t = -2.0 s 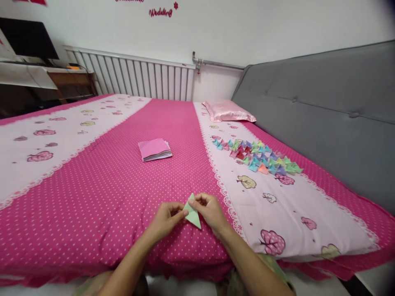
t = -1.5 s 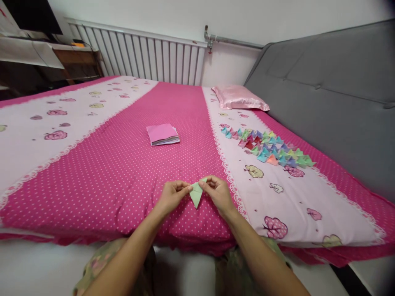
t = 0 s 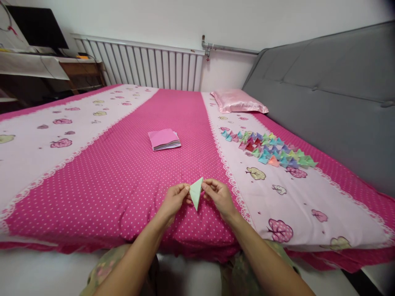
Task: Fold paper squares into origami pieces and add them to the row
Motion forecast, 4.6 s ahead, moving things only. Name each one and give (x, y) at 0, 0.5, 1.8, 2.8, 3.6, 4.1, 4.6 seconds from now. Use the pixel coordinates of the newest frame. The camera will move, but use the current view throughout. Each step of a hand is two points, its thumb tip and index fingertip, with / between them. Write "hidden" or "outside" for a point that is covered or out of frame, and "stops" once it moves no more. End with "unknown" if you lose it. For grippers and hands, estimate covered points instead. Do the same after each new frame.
left hand: (195, 187)/(194, 193) (194, 186)/(194, 191) (206, 207)/(210, 191) (195, 192)/(198, 178) (203, 198)/(203, 186) (207, 201)/(206, 207) (203, 195)/(202, 204)
right hand: (202, 185)/(200, 183) (203, 184)/(199, 184) (202, 194)/(196, 189) (197, 197)/(187, 183) (199, 188)/(199, 190) (205, 183)/(208, 189) (201, 187)/(204, 192)

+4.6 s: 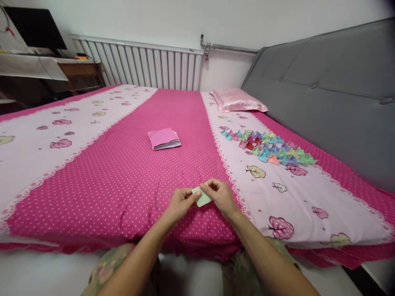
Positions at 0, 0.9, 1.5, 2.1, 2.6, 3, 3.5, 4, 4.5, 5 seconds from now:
light green origami paper: (202, 196) (196, 187) (195, 192) (193, 193) (188, 193) (190, 198) (191, 199) (193, 199) (195, 199) (200, 197)
left hand: (203, 193)/(202, 202) (195, 185)/(197, 185) (195, 187)/(196, 188) (192, 184)/(192, 189) (187, 182)/(185, 189) (191, 186)/(188, 194) (192, 187)/(190, 195) (193, 188)/(190, 197) (194, 187)/(191, 199) (202, 201)/(198, 193)
right hand: (201, 185)/(204, 191) (199, 188)/(198, 185) (196, 195)/(196, 193) (192, 200)/(192, 195) (196, 207)/(194, 179) (196, 207)/(189, 198) (196, 202)/(190, 198) (193, 198)/(193, 196) (193, 196)/(199, 193) (196, 193)/(201, 191)

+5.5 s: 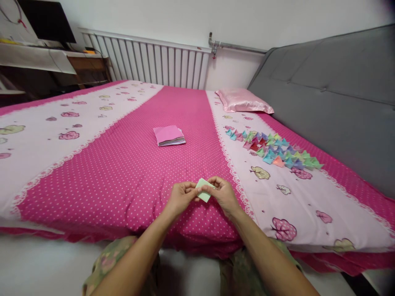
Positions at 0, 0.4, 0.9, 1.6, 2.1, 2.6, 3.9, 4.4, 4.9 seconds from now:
left hand: (205, 188)/(203, 188) (200, 184)/(200, 184) (200, 184)/(202, 190) (201, 188)/(202, 179) (200, 188)/(204, 183) (201, 187)/(200, 186) (201, 187)/(201, 199) (208, 195)/(201, 197) (211, 197)/(208, 192)
right hand: (203, 187)/(207, 184) (206, 183)/(204, 179) (205, 186)/(205, 184) (205, 182)/(200, 180) (204, 183)/(199, 186) (208, 179)/(203, 183) (203, 185)/(199, 187) (203, 185)/(205, 190) (203, 185)/(205, 190)

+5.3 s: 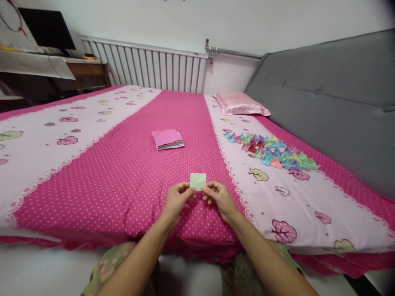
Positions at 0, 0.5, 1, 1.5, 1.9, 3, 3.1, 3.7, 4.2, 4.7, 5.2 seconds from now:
light green origami paper: (198, 182) (201, 186) (202, 185) (200, 185) (199, 184) (201, 183) (201, 183) (201, 185) (200, 191) (199, 195) (203, 189)
left hand: (197, 188)/(196, 187) (199, 188)/(197, 192) (201, 189)/(198, 191) (200, 189)/(199, 186) (200, 189)/(197, 188) (198, 186)/(192, 189) (198, 186)/(192, 189) (198, 188)/(201, 181) (195, 193)/(204, 187) (193, 195)/(205, 186) (200, 190)/(198, 199)
right hand: (202, 188)/(205, 190) (202, 189)/(201, 189) (202, 188)/(204, 194) (204, 188)/(202, 185) (203, 189)/(201, 187) (205, 186)/(207, 189) (204, 186)/(207, 189) (204, 188)/(208, 181) (202, 190)/(199, 190) (200, 191)/(195, 193) (206, 183)/(202, 188)

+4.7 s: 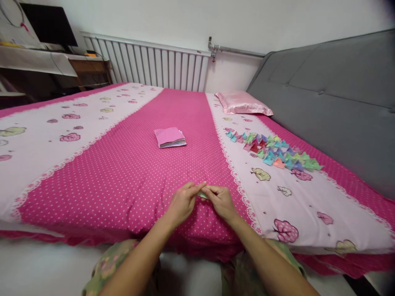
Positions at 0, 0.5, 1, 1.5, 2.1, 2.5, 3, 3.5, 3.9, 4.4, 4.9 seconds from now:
light green origami paper: (202, 193) (206, 188) (205, 188) (202, 185) (198, 186) (200, 182) (194, 187) (200, 189) (206, 189) (204, 185) (199, 185)
left hand: (196, 193)/(208, 184) (203, 188)/(200, 197) (201, 185)/(202, 199) (194, 181)/(192, 194) (193, 180)/(191, 194) (201, 185)/(201, 173) (198, 187)/(200, 177) (198, 194)/(201, 178) (204, 195)/(210, 181) (204, 198)/(209, 180) (201, 188)/(202, 184)
right hand: (203, 189)/(197, 191) (208, 181)/(204, 186) (206, 182)/(200, 188) (206, 183)/(200, 190) (202, 189)/(200, 175) (205, 184)/(201, 176) (196, 195)/(194, 183) (201, 189)/(197, 180) (203, 187)/(199, 180) (206, 187)/(199, 179) (199, 189)/(194, 186)

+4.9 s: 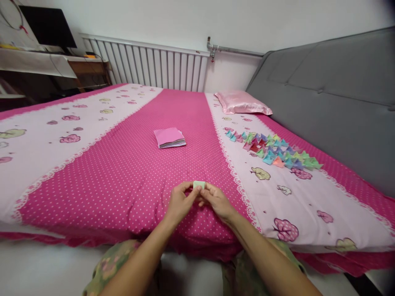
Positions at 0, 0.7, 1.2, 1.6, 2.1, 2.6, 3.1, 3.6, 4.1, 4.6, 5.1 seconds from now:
left hand: (201, 187)/(202, 184) (201, 186)/(200, 200) (205, 188)/(204, 202) (203, 185)/(204, 191) (200, 183)/(203, 193) (197, 184)/(198, 182) (200, 189)/(201, 187) (202, 190)/(202, 189) (202, 192)/(204, 190) stops
right hand: (199, 189)/(194, 186) (196, 195)/(194, 206) (196, 197)/(193, 213) (198, 192)/(195, 204) (198, 191)/(196, 202) (199, 191)/(197, 189) (202, 189)/(200, 186) (204, 188)/(202, 188) (203, 190)/(202, 190) stops

